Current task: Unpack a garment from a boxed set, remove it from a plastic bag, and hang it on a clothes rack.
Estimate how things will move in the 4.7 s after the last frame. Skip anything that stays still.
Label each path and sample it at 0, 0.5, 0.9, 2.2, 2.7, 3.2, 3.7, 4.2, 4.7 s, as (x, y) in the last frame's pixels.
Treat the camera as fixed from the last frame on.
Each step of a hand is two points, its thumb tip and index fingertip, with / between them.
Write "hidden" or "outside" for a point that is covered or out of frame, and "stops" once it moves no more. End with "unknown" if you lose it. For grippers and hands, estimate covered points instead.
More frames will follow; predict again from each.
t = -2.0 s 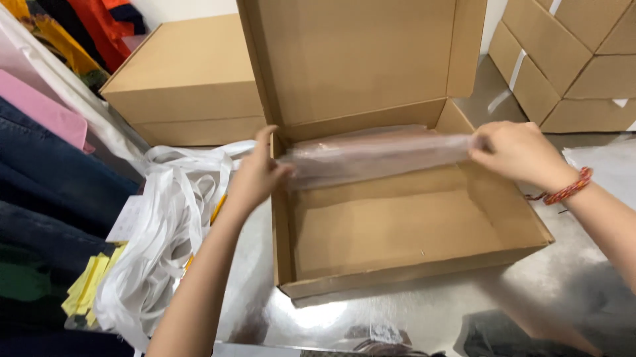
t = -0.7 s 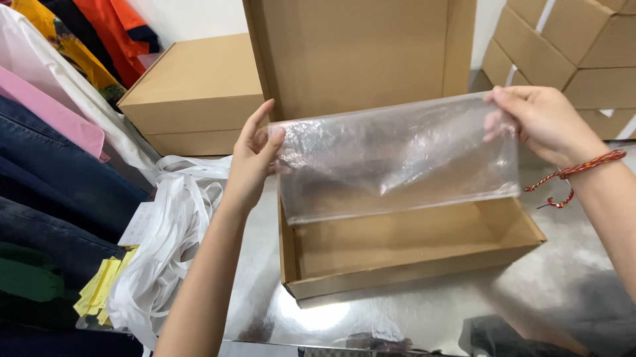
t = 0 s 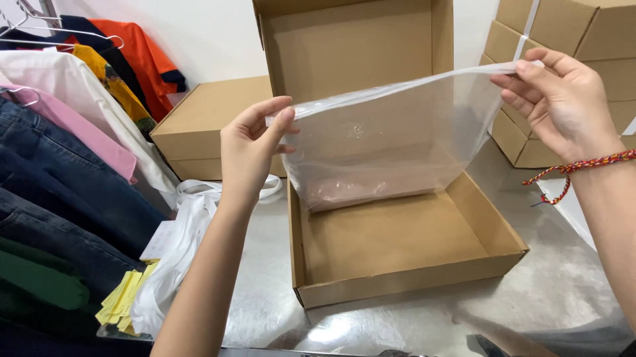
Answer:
clear plastic bag: (388, 137) (386, 142) (390, 142) (412, 210) (413, 236) (426, 256) (435, 223) (446, 203) (359, 123)
brown T-shirt: (370, 191) (370, 191) (370, 191) hidden hidden (371, 192) (376, 172) (380, 155) (418, 142)
left hand: (289, 113)/(288, 102) (310, 102)/(316, 76) (309, 120)/(322, 109) (347, 205)/(368, 169) (350, 230)/(351, 210) (322, 192)/(329, 192) (365, 136)/(363, 132) (368, 100)/(371, 102) (247, 108)/(256, 108)
right hand: (525, 66)/(526, 58) (530, 71)/(520, 66) (537, 68)/(526, 62) (400, 207)/(390, 206) (372, 200)/(362, 181) (401, 183)/(393, 174) (400, 150)/(392, 143) (390, 125)/(386, 119) (470, 116)/(462, 104)

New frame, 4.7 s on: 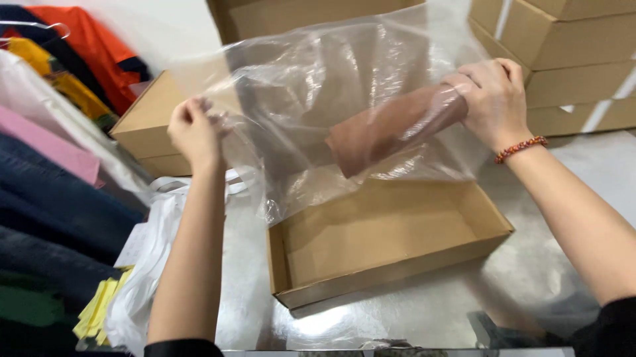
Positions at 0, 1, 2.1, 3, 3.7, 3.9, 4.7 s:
clear plastic bag: (328, 109) (328, 120) (325, 174) hidden hidden hidden hidden
brown T-shirt: (397, 127) (527, 67) (172, 218) outside outside outside outside
left hand: (193, 101)/(205, 99) (193, 128)/(197, 124) (80, 241)/(15, 208) outside outside outside outside
right hand: (456, 93)/(447, 80) (546, 113)/(562, 104) (212, 208)/(199, 204) outside outside outside outside

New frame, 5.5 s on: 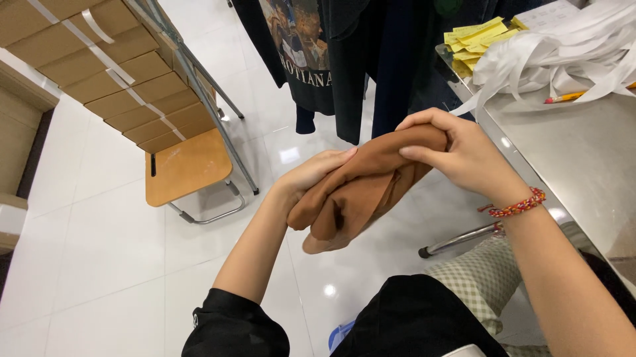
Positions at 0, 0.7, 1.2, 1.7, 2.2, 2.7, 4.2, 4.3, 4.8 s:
brown T-shirt: (363, 183) (383, 166) (367, 188) (340, 184) (313, 185) (285, 164) (261, 139) (268, 138) (299, 146)
white wire hanger: hidden hidden hidden outside outside outside outside outside (392, 4)
left hand: (350, 147)/(366, 156) (342, 135)/(338, 120) (365, 160)/(353, 137) (282, 79)/(291, 77) (207, 62)/(213, 55) (183, 50)/(184, 53) (233, 40)/(237, 44) (239, 48)/(242, 48) (301, 82)/(304, 86)
right hand: (404, 153)/(400, 124) (415, 143)/(421, 88) (389, 86)/(388, 70) (376, 134)/(368, 118) (372, 149)/(375, 145) (359, 87)/(359, 82) outside outside (422, 147)/(419, 145)

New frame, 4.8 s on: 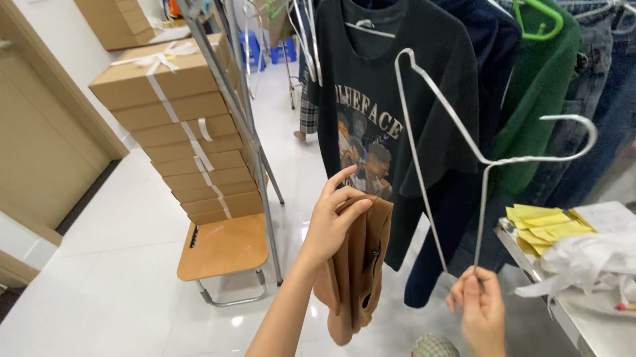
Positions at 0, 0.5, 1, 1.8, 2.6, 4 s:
brown T-shirt: (356, 263) (364, 281) (332, 296) (324, 281) (333, 284) (317, 283)
white wire hanger: (467, 169) (408, 225) (380, 225) (350, 232) (353, 234) (281, 239)
left hand: (368, 205)/(369, 207) (365, 208)/(364, 218) (348, 226)/(345, 223) (307, 224)/(308, 221) (276, 249)/(277, 243) (242, 240)/(241, 237)
right hand: (469, 279)/(465, 275) (420, 318)/(415, 316) (428, 185)/(404, 197) (382, 196)/(379, 223) (382, 196)/(385, 215) (393, 232)/(390, 221)

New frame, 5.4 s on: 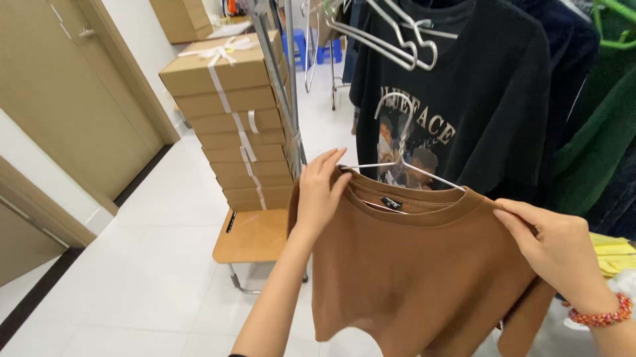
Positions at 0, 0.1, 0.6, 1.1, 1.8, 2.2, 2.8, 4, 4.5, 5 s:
brown T-shirt: (417, 268) (430, 261) (466, 192) (401, 112) (545, 298) stops
white wire hanger: (399, 174) (419, 161) (450, 72) outside hidden hidden hidden hidden hidden hidden
left hand: (346, 174)/(344, 151) (359, 175)/(353, 147) (367, 173)/(363, 146) (372, 172)/(374, 152) (592, 256)/(609, 246) outside outside outside outside outside
right hand: (505, 215)/(502, 201) (524, 207)/(523, 193) (541, 110)/(539, 102) (447, 17)/(445, 18) outside unknown

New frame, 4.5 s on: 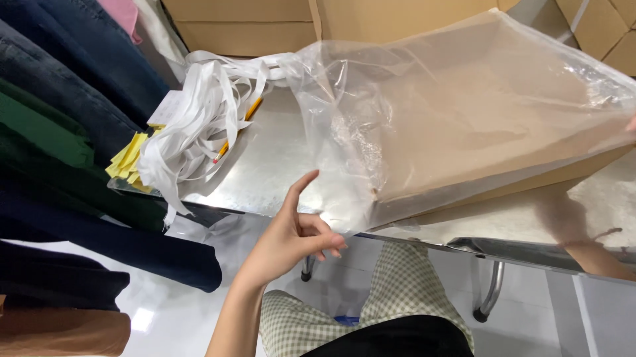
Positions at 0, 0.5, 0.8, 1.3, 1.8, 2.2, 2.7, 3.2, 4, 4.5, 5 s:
clear plastic bag: (447, 124) (412, 124) (403, 120) (392, 123) (409, 136) (393, 143) (368, 179) (333, 187) (311, 163) (349, 168) (392, 183)
left hand: (340, 240)/(318, 172) (330, 196)/(337, 205) (324, 190)/(330, 216) (298, 144)/(303, 150) (308, 126)/(310, 132) (309, 140)/(307, 146) (225, 108)/(231, 115) (162, 167)/(169, 173) (85, 243)/(94, 233) (258, 144)/(221, 99) (302, 129)/(299, 134)

